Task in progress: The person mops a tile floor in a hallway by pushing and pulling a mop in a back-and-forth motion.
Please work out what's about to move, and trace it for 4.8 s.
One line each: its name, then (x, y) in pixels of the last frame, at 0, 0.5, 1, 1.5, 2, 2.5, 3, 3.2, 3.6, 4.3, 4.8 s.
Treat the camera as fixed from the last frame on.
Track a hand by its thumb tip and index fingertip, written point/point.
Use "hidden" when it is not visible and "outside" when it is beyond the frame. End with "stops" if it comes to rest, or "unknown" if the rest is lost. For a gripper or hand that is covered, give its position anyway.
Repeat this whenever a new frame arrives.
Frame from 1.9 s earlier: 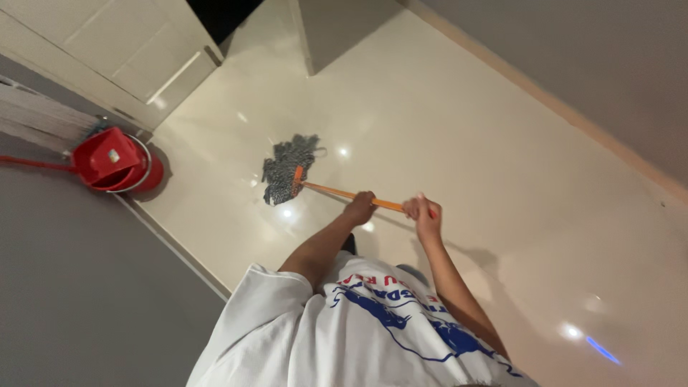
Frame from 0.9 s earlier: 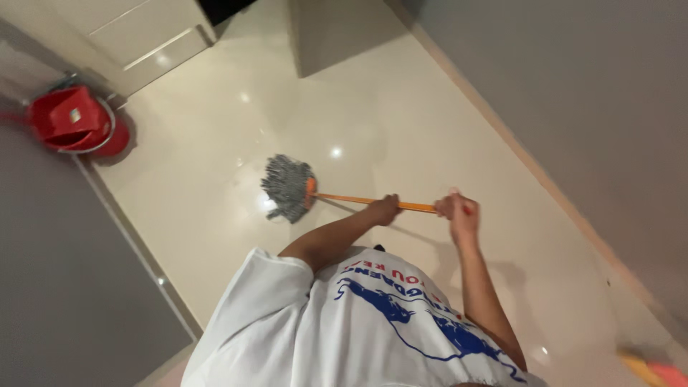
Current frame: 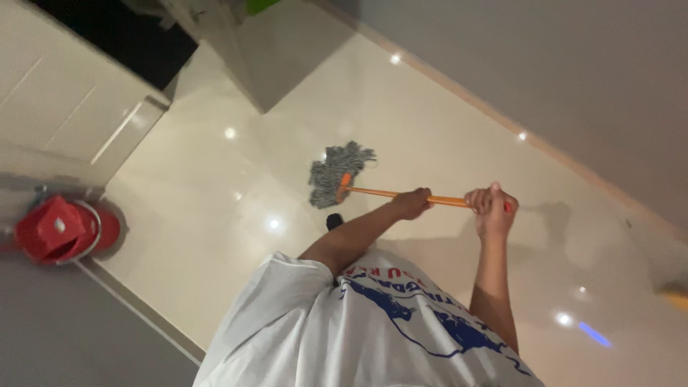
orange-handled string mop: (345, 187) (220, 214) (216, 224) (331, 188) (368, 167) (245, 223) (214, 237) (238, 237) (334, 198) (318, 211) (236, 232)
left hand: (433, 204)/(427, 199) (309, 199)/(302, 194) (320, 201)/(311, 198) (432, 177)/(421, 172) (445, 166)/(438, 164) (337, 184)/(327, 183) (307, 204)/(296, 201) (339, 206)/(328, 203) (436, 197)/(424, 191) (397, 191)/(388, 188) (323, 201)/(314, 201)
right hand: (497, 185)/(490, 212) (327, 178)/(333, 199) (346, 174)/(352, 197) (486, 133)/(482, 166) (487, 126)/(488, 160) (353, 142)/(357, 164) (315, 174)/(326, 195) (360, 172)/(368, 195) (485, 160)/(485, 192) (420, 148)/(432, 173) (329, 174)/(335, 192)

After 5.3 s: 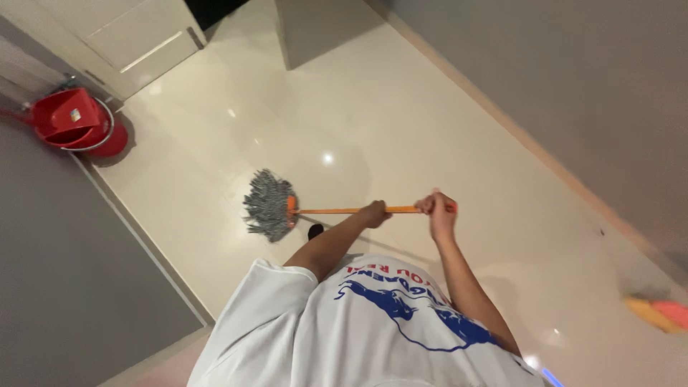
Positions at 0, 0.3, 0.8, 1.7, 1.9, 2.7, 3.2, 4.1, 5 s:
orange-handled string mop: (292, 211) (348, 208) (359, 214) (238, 225) (250, 224) (390, 234) (310, 224) (397, 237) (396, 183)
left hand: (396, 214)/(385, 209) (440, 236)/(429, 230) (432, 226)/(423, 222) (321, 227)/(311, 222) (341, 231)/(331, 226) (467, 272)/(457, 265) (390, 241)/(381, 236) (475, 298)/(466, 287) (456, 251)/(451, 244)
right hand: (437, 191)/(431, 211) (503, 217)/(489, 240) (475, 196)/(467, 222) (340, 206)/(343, 223) (369, 209)/(368, 228) (538, 255)/(528, 282) (432, 215)/(425, 236) (561, 296)/(540, 315) (520, 255)/(502, 271)

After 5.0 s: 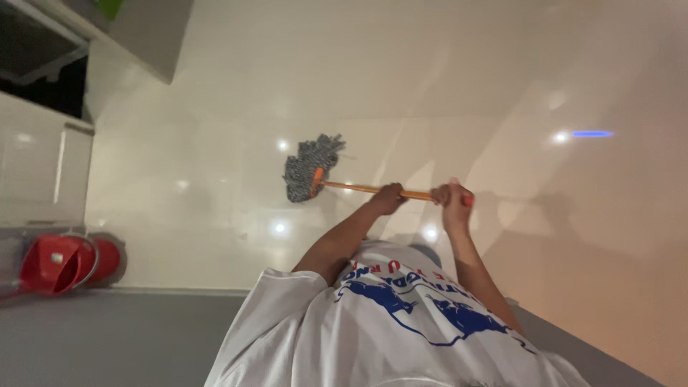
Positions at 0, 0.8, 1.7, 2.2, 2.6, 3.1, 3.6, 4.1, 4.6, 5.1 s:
orange-handled string mop: (318, 182) (229, 272) (377, 157) (305, 168) (220, 181) (227, 205) (336, 147) (294, 158) (198, 200) (218, 192)
left hand: (411, 198)/(403, 194) (318, 225)/(306, 227) (455, 164)/(445, 162) (408, 161)/(395, 159) (310, 164)/(306, 158) (322, 152)/(310, 151) (441, 123)/(429, 118) (415, 138)/(404, 131) (298, 157)/(287, 154) (323, 151)/(313, 148)
right hand: (456, 179)/(450, 203) (320, 203)/(330, 221) (502, 143)/(492, 171) (451, 127)/(445, 155) (329, 140)/(334, 160) (333, 122)/(341, 145) (503, 81)/(501, 115) (474, 98)/(473, 127) (307, 132)/(320, 153) (345, 122)/(355, 145)

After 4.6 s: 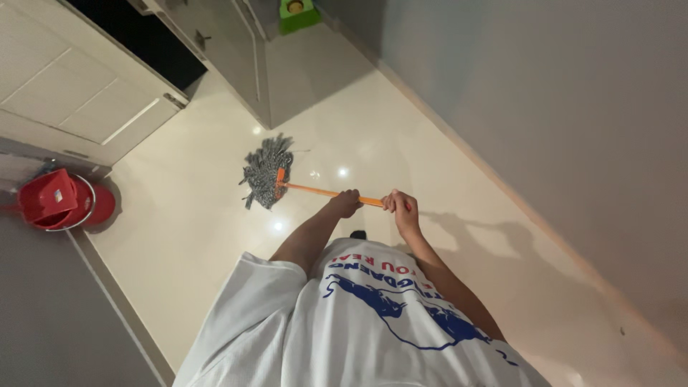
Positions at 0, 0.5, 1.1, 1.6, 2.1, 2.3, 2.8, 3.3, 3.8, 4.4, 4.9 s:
orange-handled string mop: (281, 183) (298, 187) (428, 211) (366, 217) (262, 230) (265, 237) (373, 228) (434, 225) (325, 234) (279, 252) (420, 289)
left hand: (367, 202)/(360, 195) (389, 210)/(382, 203) (504, 255)/(496, 247) (451, 218)/(442, 215) (353, 235)/(343, 231) (356, 240)/(347, 234) (467, 261)/(461, 254) (493, 251)/(488, 245) (406, 230)/(401, 227) (369, 261)/(363, 256) (526, 339)/(518, 330)
right hand: (397, 187)/(395, 207) (430, 198)/(426, 218) (577, 240)/(563, 268) (505, 180)/(502, 207) (386, 212)/(386, 232) (394, 213)/(393, 234) (552, 235)/(538, 263) (547, 214)/(545, 242) (454, 185)/(456, 208) (411, 234)/(412, 254) (637, 332)/(623, 362)

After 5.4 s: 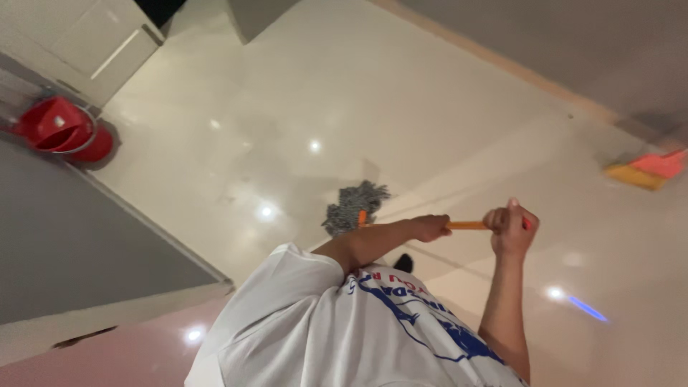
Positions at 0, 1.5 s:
orange-handled string mop: (363, 220) (423, 202)
left hand: (452, 233)/(444, 228) (491, 243)/(487, 236)
right hand: (516, 199)/(511, 227) (580, 223)/(558, 251)

